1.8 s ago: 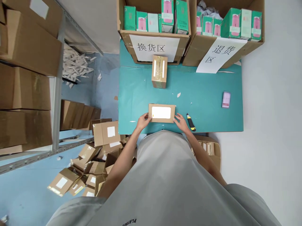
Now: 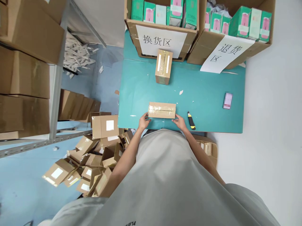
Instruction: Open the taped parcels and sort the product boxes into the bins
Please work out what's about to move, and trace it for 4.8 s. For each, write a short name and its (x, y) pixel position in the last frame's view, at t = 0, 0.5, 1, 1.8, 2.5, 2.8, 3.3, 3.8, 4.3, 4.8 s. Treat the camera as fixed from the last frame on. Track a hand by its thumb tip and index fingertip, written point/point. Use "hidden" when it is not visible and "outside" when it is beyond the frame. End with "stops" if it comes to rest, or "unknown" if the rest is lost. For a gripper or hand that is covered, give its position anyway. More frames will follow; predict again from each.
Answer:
taped cardboard parcel with white label: (162, 110) (162, 111) (163, 112) (162, 111) (161, 111) (162, 110) (160, 113) (167, 114) (179, 114) (173, 115)
left hand: (151, 119)/(150, 113) (151, 113)/(150, 112) (149, 116)/(150, 115) (148, 108)/(147, 108) (150, 118)/(150, 112) (150, 113)/(150, 110) (149, 111)/(149, 113) (162, 114)/(157, 117) (182, 127)/(182, 118) (177, 125)/(175, 117)
right hand: (171, 119)/(172, 114) (173, 115)/(171, 116) (174, 117)/(172, 117) (174, 110)/(174, 112) (171, 118)/(171, 114) (172, 112)/(172, 113) (170, 110)/(172, 117) (177, 111)/(177, 116) (184, 118)/(183, 117) (180, 113)/(178, 114)

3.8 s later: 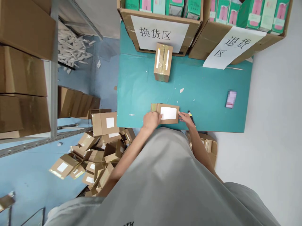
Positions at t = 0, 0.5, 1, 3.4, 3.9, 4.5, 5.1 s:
taped cardboard parcel with white label: (166, 114) (178, 114) (173, 115) (161, 108) (162, 112) stops
taped cardboard parcel with two white strips: (163, 62) (163, 62) (163, 62) (163, 62) (163, 62) (161, 60) (177, 61)
left hand: (161, 114)/(156, 117) (182, 129)/(182, 119) (177, 127)/(175, 118) (149, 107)/(148, 108) (150, 108)/(147, 106) (155, 73)/(150, 71) (169, 73)/(168, 73)
right hand: (177, 111)/(177, 115) (184, 118)/(183, 116) (180, 112)/(178, 113) unknown

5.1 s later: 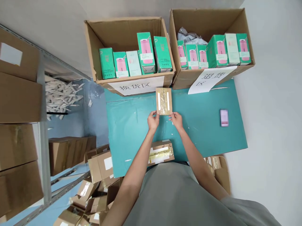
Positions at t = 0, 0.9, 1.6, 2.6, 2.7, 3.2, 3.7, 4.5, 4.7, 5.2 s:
taped cardboard parcel with white label: (161, 153) (161, 153) (161, 153) (157, 154) (158, 154) (158, 154) (161, 152) (162, 153) (157, 152) (150, 152)
black and yellow utility knife: (191, 149) (188, 147) (171, 153) (160, 158) (160, 158) (165, 154) (185, 149) (184, 154) (184, 156) (170, 160)
left hand: (159, 112)/(158, 111) (142, 150)/(141, 148) (152, 159)/(150, 147) (151, 161)/(152, 149) (151, 161)/(152, 149) (152, 159)/(151, 148) (151, 157)/(150, 147) (151, 157)/(148, 148) (145, 156)/(142, 148) (138, 155)/(134, 149)
right hand: (171, 111)/(170, 114) (186, 148)/(188, 145) (168, 153)/(170, 153) (155, 158)/(158, 154) (154, 158)/(158, 154) (153, 156)/(155, 153) (167, 153)/(170, 147) (178, 153)/(181, 154) (179, 151)/(179, 152) (161, 156)/(167, 156)

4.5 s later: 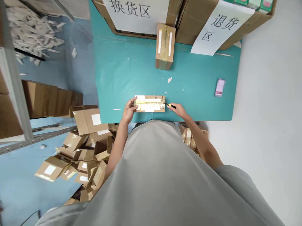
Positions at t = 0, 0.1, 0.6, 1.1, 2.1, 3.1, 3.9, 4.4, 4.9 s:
taped cardboard parcel with white label: (150, 104) (146, 103) (138, 100) (160, 100) (160, 103) (153, 106) (154, 105) (155, 105) (154, 108)
black and yellow utility knife: (172, 107) (172, 107) (158, 106) (177, 104) hidden (171, 106) (167, 108) (168, 114) (169, 119)
left hand: (138, 106)/(136, 98) (132, 104)/(130, 97) (125, 105)/(122, 99) (151, 103)/(151, 95) (151, 101)/(152, 97) (157, 116)/(159, 102) (159, 114)/(160, 102) (158, 114)/(160, 101) (157, 119)/(158, 101)
right hand: (167, 105)/(169, 110) (168, 102)/(168, 106) (149, 102)/(155, 106) (168, 101)/(172, 103) unknown

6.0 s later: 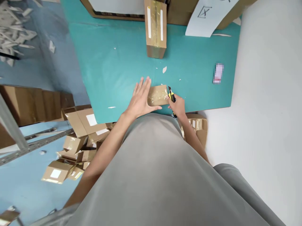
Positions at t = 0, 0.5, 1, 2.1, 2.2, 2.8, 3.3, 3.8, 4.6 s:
taped cardboard parcel with white label: (157, 95) (157, 96) (159, 97) (151, 98) (147, 99) (156, 101) stops
black and yellow utility knife: (172, 99) (171, 104) (168, 103) (173, 103) (174, 103) (175, 101) (153, 102) (155, 100) (158, 97)
left hand: (161, 109)/(152, 80) (166, 107)/(162, 85) (167, 105)/(164, 86) (151, 111)/(143, 88) (146, 112)/(138, 89) (147, 114)/(140, 92) (149, 110)/(145, 94) stops
right hand: (167, 96)/(167, 99) (168, 102)/(166, 98) (166, 103)/(168, 95) (172, 101)/(169, 100) unknown

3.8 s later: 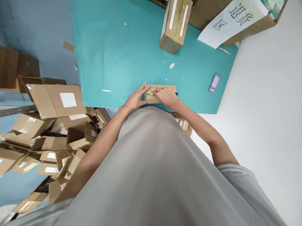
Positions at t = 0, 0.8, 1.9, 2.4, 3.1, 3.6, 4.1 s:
taped cardboard parcel with white label: (160, 94) (159, 94) (162, 93) (162, 95) (149, 95) (165, 93) (167, 96)
black and yellow utility knife: (160, 94) (164, 92) (166, 93) (190, 95) (176, 99) (186, 96) (183, 97)
left hand: (153, 103)/(150, 85) (153, 103)/(149, 85) (154, 103)/(148, 85) (155, 102)/(149, 85) (137, 102)/(130, 86) (150, 99)/(149, 85) (160, 89)/(159, 88)
right hand: (158, 94)/(153, 93) (162, 94)/(157, 94) (152, 96)/(150, 95) (185, 96)/(181, 97) (168, 94)/(169, 98) (176, 93)/(178, 95) (177, 96)/(179, 99)

